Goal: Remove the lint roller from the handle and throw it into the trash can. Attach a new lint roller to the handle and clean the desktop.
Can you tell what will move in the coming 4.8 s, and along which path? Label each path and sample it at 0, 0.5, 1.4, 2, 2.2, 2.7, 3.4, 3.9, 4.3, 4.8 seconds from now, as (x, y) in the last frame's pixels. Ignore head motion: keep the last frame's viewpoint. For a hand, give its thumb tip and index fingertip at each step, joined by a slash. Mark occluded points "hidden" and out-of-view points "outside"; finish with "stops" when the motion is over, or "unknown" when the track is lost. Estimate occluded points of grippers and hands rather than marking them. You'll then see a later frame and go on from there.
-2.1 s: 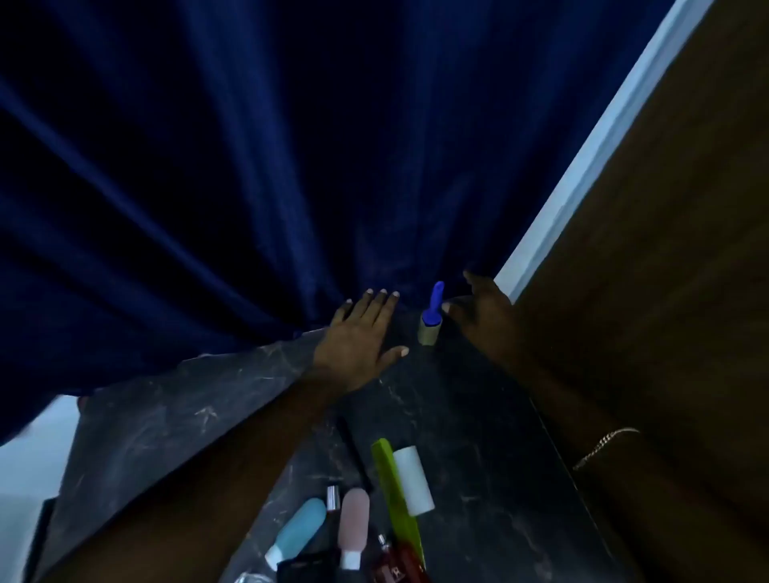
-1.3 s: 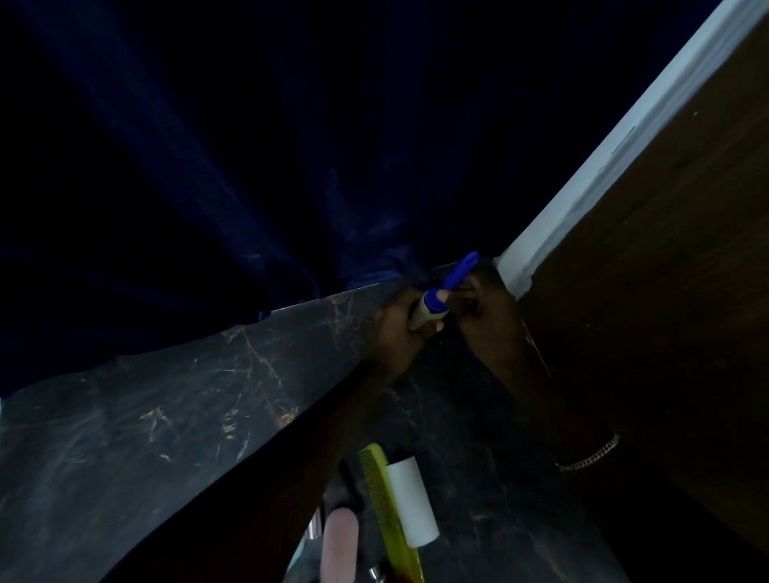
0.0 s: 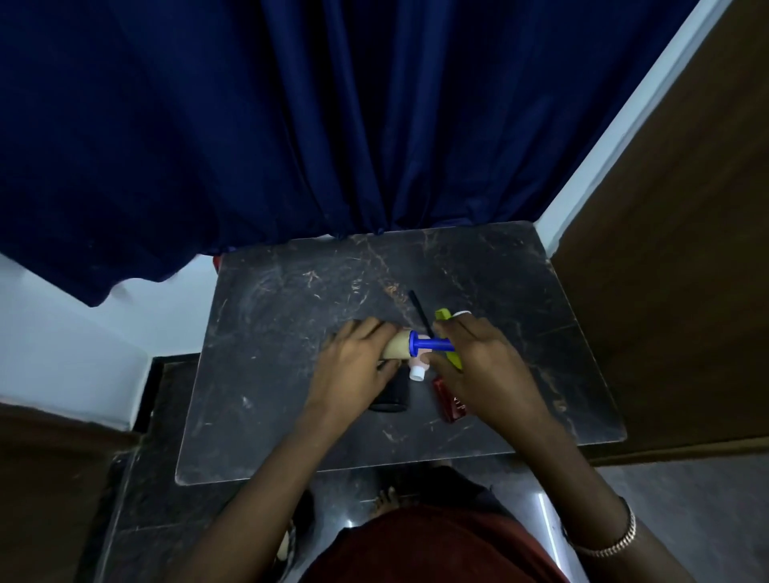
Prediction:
blue lint roller handle: (419, 344) (424, 347) (394, 317) (158, 426) (109, 481) (95, 536) (215, 535) (198, 550) (153, 569) (225, 444)
beige lint roll: (394, 345) (399, 346) (296, 328) (47, 527) outside outside outside hidden hidden hidden
left hand: (396, 361)/(398, 330) (396, 362)/(402, 326) (308, 346)/(292, 311) (70, 532)/(21, 516) outside outside (216, 577)/outside outside outside (201, 489)/(143, 472)
right hand: (429, 359)/(441, 336) (404, 369)/(420, 342) (381, 326)/(387, 324) (148, 444)/(174, 435) (96, 501)/(125, 485) (83, 553)/(121, 540) (209, 547)/(227, 536) (192, 565)/(213, 555) outside/(168, 575) (206, 462)/(231, 452)

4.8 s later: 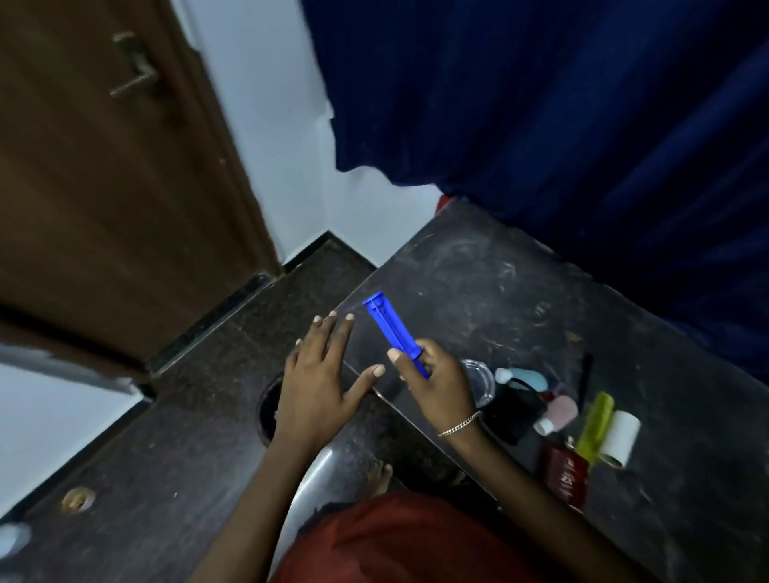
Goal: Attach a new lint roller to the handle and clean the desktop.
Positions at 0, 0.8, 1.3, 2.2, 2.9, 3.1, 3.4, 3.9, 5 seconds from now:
blue lint roller handle: (407, 349) (724, 474) (749, 514) (744, 496) (746, 416) (736, 399) (725, 382) (702, 361) (686, 390)
white lint roll: (619, 439) (619, 439) (619, 439) (650, 429) (653, 352) (645, 327) (632, 318) (651, 335) (659, 358)
left hand: (377, 364)/(347, 317) (680, 446)/(684, 391) (657, 453)/(634, 413) (678, 455)/(658, 403) (644, 369)/(682, 342) (635, 346)/(673, 317) (617, 325)/(672, 307) (631, 338)/(692, 323) (652, 365)/(683, 326)
right hand: (391, 350)/(402, 356) (713, 466)/(711, 483) (741, 501)/(733, 509) (731, 489)/(730, 499) (739, 419)/(741, 413) (732, 402)/(731, 388) (714, 385)/(718, 366) (662, 369)/(709, 352) (689, 398)/(682, 407)

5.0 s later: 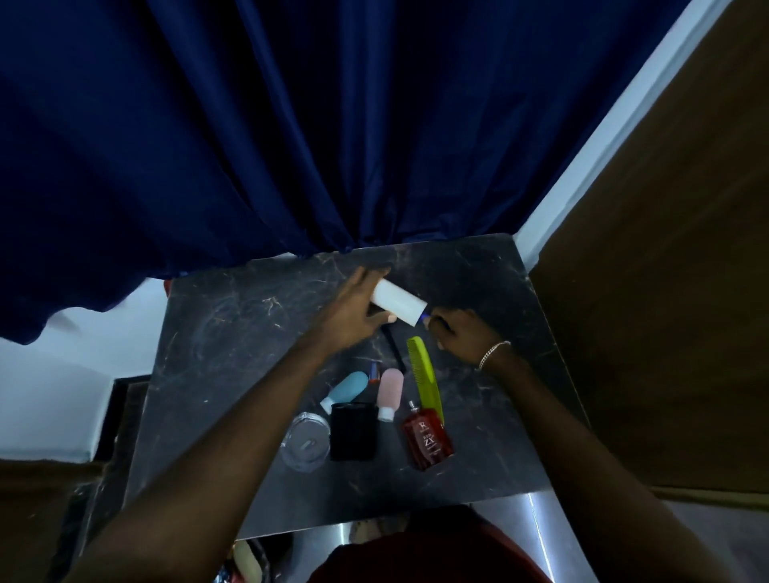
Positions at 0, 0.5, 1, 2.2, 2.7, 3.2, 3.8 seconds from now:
blue lint roller handle: (425, 316) (502, 286) (508, 275) (468, 287) (502, 280) (422, 301) (473, 281)
white lint roll: (399, 302) (497, 265) (503, 255) (460, 267) (498, 260) (409, 283) (466, 261)
left hand: (392, 319)/(387, 271) (411, 308)/(396, 262) (413, 301)/(392, 258) (381, 323)/(351, 267) (382, 320)/(355, 268) (364, 312)/(342, 271) (361, 309)/(339, 269)
right hand: (430, 322)/(433, 331) (504, 288)/(506, 297) (507, 282)/(519, 277) (466, 288)/(474, 297) (501, 284)/(509, 289) (424, 304)/(431, 307) (472, 289)/(479, 293)

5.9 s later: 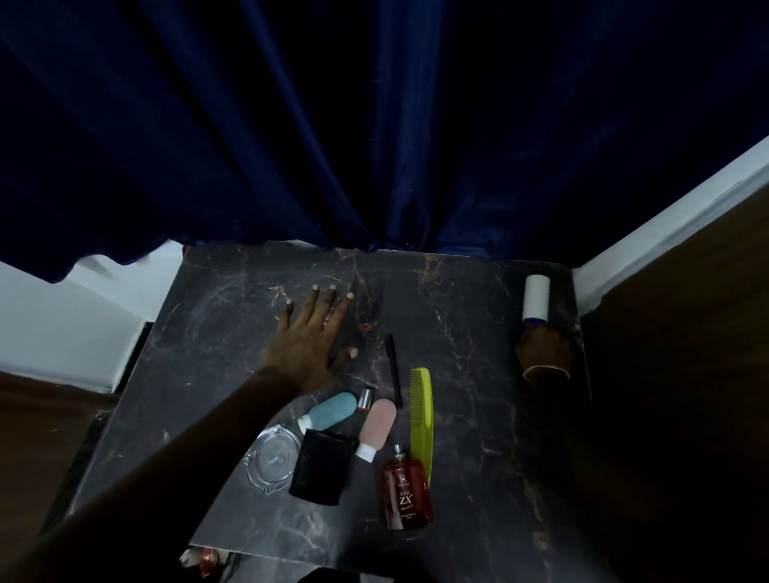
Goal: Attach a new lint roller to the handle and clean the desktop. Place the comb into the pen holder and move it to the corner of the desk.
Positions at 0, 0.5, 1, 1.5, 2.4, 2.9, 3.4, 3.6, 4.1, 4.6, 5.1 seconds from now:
blue lint roller handle: (535, 322) (428, 329) (472, 315) (545, 315) (530, 262) stops
white lint roll: (536, 298) (415, 305) (466, 292) (546, 291) (513, 276) stops
left hand: (356, 347)/(343, 291) (352, 349)/(339, 294) (355, 345)/(344, 291) (395, 339)/(383, 287) (528, 287)/(519, 264) (529, 289)/(518, 269) (495, 300)/(471, 258) (467, 315)/(446, 262) (327, 405)/(298, 353) (313, 457)/(297, 435) (314, 463)/(302, 441)
right hand: (531, 336)/(537, 341) (432, 334)/(438, 333) (471, 329)/(479, 326) (545, 317)/(551, 329) (541, 254)/(547, 253) (533, 255)/(536, 240) (534, 268)/(568, 227) (536, 290)/(589, 243) (397, 398)/(428, 355) (321, 473)/(354, 447) (314, 485)/(347, 455)

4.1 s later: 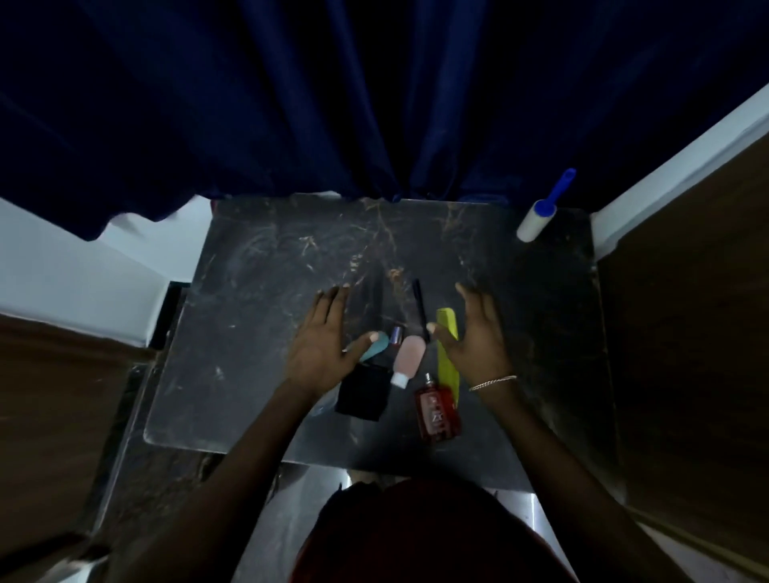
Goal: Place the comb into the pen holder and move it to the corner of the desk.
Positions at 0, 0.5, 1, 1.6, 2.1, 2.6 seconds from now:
black mesh pen holder: (364, 391) (364, 388) (363, 390) (352, 363) (342, 324) (289, 292)
thin black comb: (421, 309) (421, 309) (421, 309) (421, 309) (421, 309) (414, 295)
left hand: (372, 332)/(341, 289) (356, 381)/(339, 364) (358, 386)/(345, 369) (358, 381)/(339, 353) (356, 350)/(330, 305) (302, 316)/(271, 282)
right hand: (433, 326)/(460, 288) (365, 393)/(391, 374) (359, 403)/(385, 380) (349, 400)/(379, 356) (414, 321)/(412, 306) (402, 290)/(416, 287)

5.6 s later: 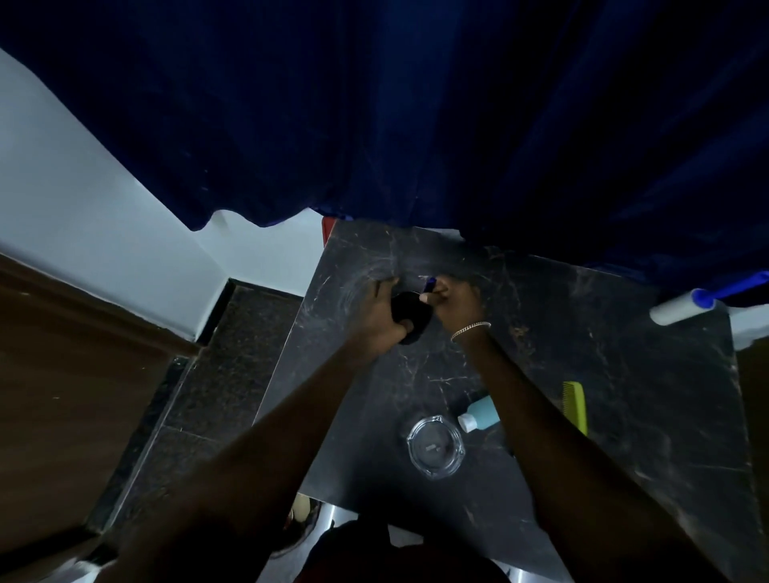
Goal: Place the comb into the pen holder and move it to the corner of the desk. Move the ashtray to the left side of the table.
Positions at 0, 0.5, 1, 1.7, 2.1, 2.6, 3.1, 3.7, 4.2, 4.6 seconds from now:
black mesh pen holder: (411, 315) (411, 313) (405, 311) (360, 235) stops
thin black comb: (428, 287) (426, 296) (397, 290) (363, 223) stops
clear glass ashtray: (435, 446) (435, 446) (435, 446) (435, 446) (435, 446) (435, 446) (435, 446) (435, 442) (412, 432) (368, 361)
left hand: (409, 326)/(395, 280) (419, 338)/(400, 291) (395, 324)/(391, 294) (352, 253)/(347, 218) (353, 256)/(343, 218) (362, 332)/(342, 288) (404, 433)/(392, 384) (415, 449)/(414, 437) (387, 440)/(389, 432) (343, 369)/(341, 363)
right hand: (425, 298)/(433, 297) (421, 309)/(429, 298) (416, 333)/(420, 302) (367, 259)/(371, 234) (365, 259)/(372, 232) (381, 335)/(405, 295) (421, 436)/(444, 399) (450, 468)/(449, 461) (429, 458)/(429, 458) (386, 377)/(384, 374)

